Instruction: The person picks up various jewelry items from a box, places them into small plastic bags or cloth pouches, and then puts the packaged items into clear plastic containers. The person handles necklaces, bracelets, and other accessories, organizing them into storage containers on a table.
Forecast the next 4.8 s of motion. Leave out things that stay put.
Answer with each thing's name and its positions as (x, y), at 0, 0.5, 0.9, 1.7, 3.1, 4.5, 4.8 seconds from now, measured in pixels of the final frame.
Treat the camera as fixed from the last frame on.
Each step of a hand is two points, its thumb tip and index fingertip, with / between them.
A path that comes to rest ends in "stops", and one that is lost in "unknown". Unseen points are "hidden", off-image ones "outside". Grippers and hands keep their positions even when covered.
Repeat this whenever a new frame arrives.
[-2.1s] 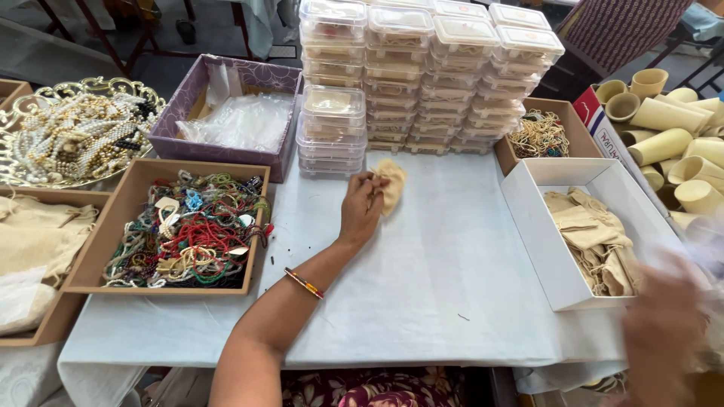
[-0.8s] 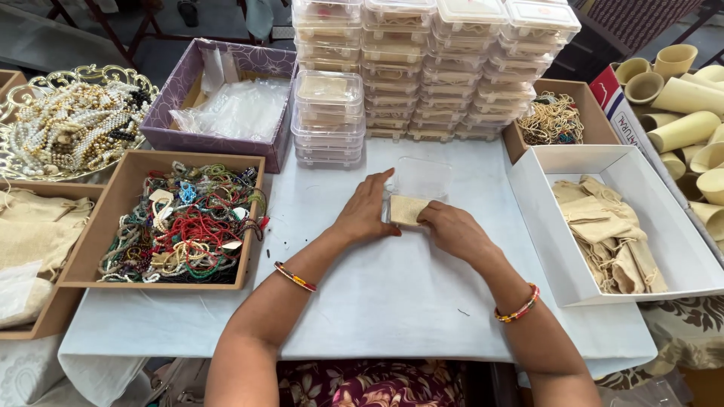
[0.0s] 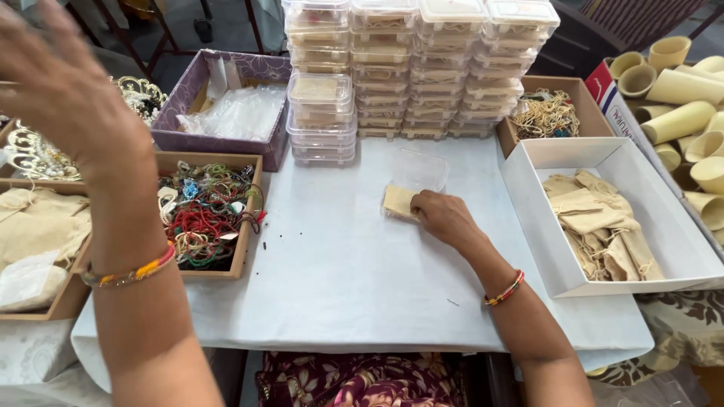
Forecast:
beige cloth drawstring pouch: (400, 202) (404, 205) (410, 199) (405, 196) (330, 74) (328, 66) (328, 66)
clear plastic hinged container: (408, 190) (414, 187) (415, 187) (406, 198) (329, 77) (328, 69) (328, 69)
cream beaded necklace: hidden hidden hidden hidden hidden (143, 134) (91, 53)
left hand: (125, 110)/(87, 49) (399, 206)/(398, 205) (396, 221)/(396, 211) (401, 210)/(402, 186) (307, 96)/(315, 75) (88, 83)/(101, 82) (80, 11)/(97, 25)
right hand: (419, 209)/(416, 211) (408, 214)/(407, 211) (419, 219)/(419, 220) (422, 200)/(423, 195) (423, 185)/(436, 160) (405, 208)/(408, 186) (404, 208)/(407, 186)

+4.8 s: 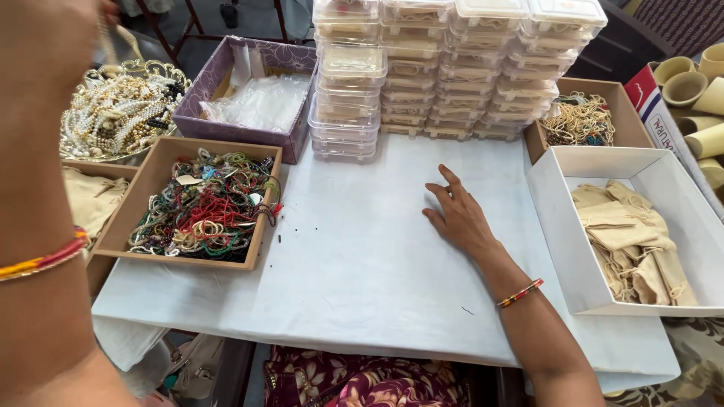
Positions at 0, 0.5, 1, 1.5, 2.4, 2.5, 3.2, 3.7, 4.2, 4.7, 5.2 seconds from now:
cream beaded necklace: (122, 40) (430, 215) (420, 199) (415, 190) (419, 204) (419, 204) (418, 196) (411, 217) (413, 204) stops
left hand: outside/(129, 11) (429, 192)/(437, 179) (417, 189)/(425, 189) (411, 185)/(418, 182) (414, 205)/(419, 207) (415, 204)/(419, 208) (415, 197)/(416, 201) (409, 213)/(404, 222) (310, 118)/(307, 113) (238, 104)/(235, 96) (355, 71)/(362, 65)
right hand: (424, 211)/(429, 189) (442, 193)/(439, 178) (421, 212)/(420, 207) (418, 210)/(420, 203) (429, 203)/(432, 197) (430, 201)/(434, 195) (420, 204)/(424, 190) (420, 212)/(429, 198) (417, 205)/(417, 203) (419, 197)/(421, 190) (420, 199)/(421, 192)

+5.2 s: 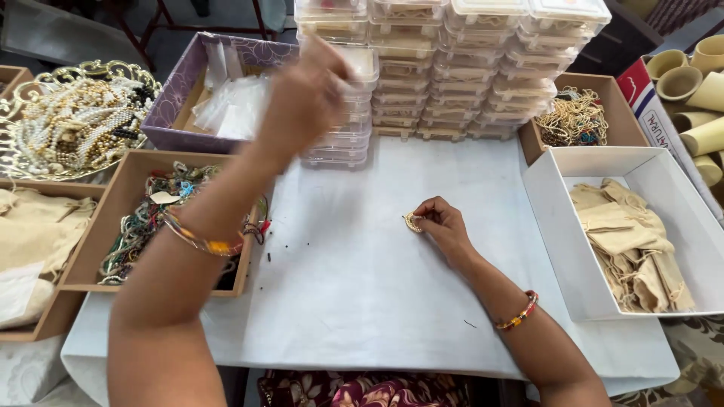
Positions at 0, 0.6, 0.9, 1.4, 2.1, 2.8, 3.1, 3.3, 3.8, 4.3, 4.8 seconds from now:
cream beaded necklace: (413, 222) (432, 209) (431, 208) (407, 224) (403, 231) (410, 225) (405, 227) (410, 233) (420, 236) (419, 238) (410, 225)
small clear zip bag: (322, 57) (405, 217) (405, 216) (401, 228) (398, 232) (401, 231) (400, 228) (410, 228) (422, 233) (421, 234) (408, 221)
left hand: (340, 89)/(348, 83) (395, 237)/(398, 221) (397, 232)/(397, 228) (389, 228)/(398, 219) (395, 239)/(408, 222) (400, 242)/(410, 221) (399, 238)/(410, 217) (402, 241)/(414, 217) (408, 246)/(421, 224) (414, 247)/(425, 228) (409, 227)/(406, 203)
right hand: (416, 221)/(417, 214) (429, 215)/(445, 197) (428, 218)/(435, 207) (423, 232)/(414, 229) (417, 243)/(405, 243) (420, 225)/(418, 218) (412, 232)/(411, 223) (415, 230)/(417, 224) (418, 230)/(431, 223) (421, 226)/(432, 219) (424, 224)/(426, 212)

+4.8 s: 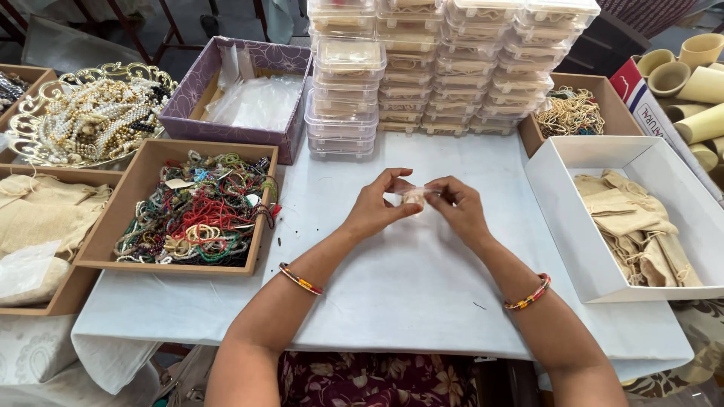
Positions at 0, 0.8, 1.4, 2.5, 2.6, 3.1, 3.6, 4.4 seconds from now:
cream beaded necklace: (413, 199) (411, 191) (403, 181) (413, 187) (413, 185) (408, 182) (410, 182) (389, 141)
small clear zip bag: (412, 196) (411, 185) (401, 166) (413, 174) (413, 173) (408, 176) (409, 180) (389, 140)
beige cloth drawstring pouch: hidden hidden hidden hidden hidden (625, 203) (625, 203) (459, 127)
left hand: (413, 199)/(409, 178) (404, 180)/(400, 173) (402, 162)/(404, 161) (406, 174)/(407, 166) (406, 175)/(406, 169) (397, 167)/(402, 168) (406, 178)/(404, 171) (381, 151)/(379, 147)
right hand: (427, 199)/(428, 188) (418, 178)/(417, 167) (416, 147)/(413, 138) (418, 170)/(417, 165) (417, 171)/(415, 165) (409, 189)/(410, 170) (499, 134)/(509, 117) (477, 156)/(483, 155)

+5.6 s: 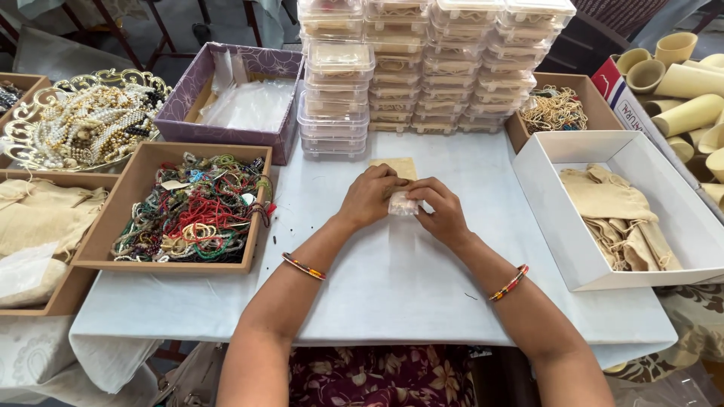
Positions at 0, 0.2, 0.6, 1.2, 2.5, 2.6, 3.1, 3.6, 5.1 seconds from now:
beige cloth drawstring pouch: (395, 173) (397, 174) (395, 171) (407, 175) (413, 192) (416, 190) (417, 186) (414, 184) (411, 177)
left hand: (399, 198)/(405, 183) (399, 203)/(411, 180) (396, 201)/(414, 181) (398, 200)/(413, 185) (389, 218)/(384, 193) (384, 210)/(384, 198) (359, 205)/(362, 199) (399, 194)/(412, 176) (394, 178)/(399, 172)
right hand: (410, 204)/(410, 195) (416, 201)/(413, 196) (410, 203)/(410, 197) (413, 192)/(425, 184) (443, 216)/(443, 197) (442, 220)/(444, 206) (463, 205)/(464, 194) (409, 217)/(403, 204) (422, 194)/(419, 177)

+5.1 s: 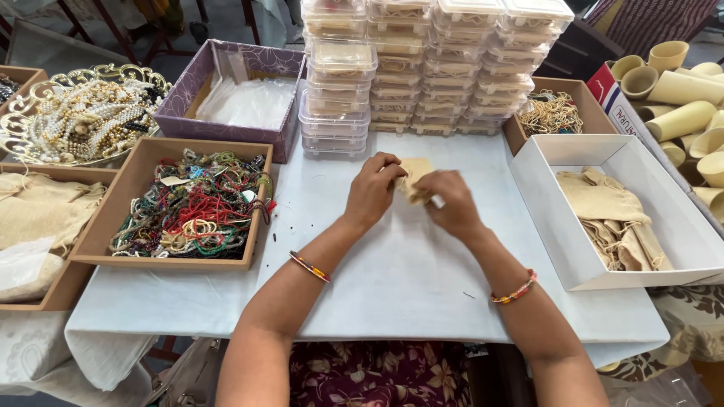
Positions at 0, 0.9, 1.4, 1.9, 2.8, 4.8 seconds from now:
beige cloth drawstring pouch: (414, 179) (401, 192) (398, 198) (404, 215) (405, 219) (391, 194)
left hand: (397, 180)/(402, 174) (388, 208)/(396, 200) (392, 215)/(397, 198) (402, 209)/(404, 190) (398, 212)/(395, 199) (384, 202)/(393, 191)
right hand: (424, 196)/(421, 179) (407, 224)/(401, 203) (409, 215)/(410, 199) (411, 215)/(405, 201) (409, 217)/(412, 185) unknown

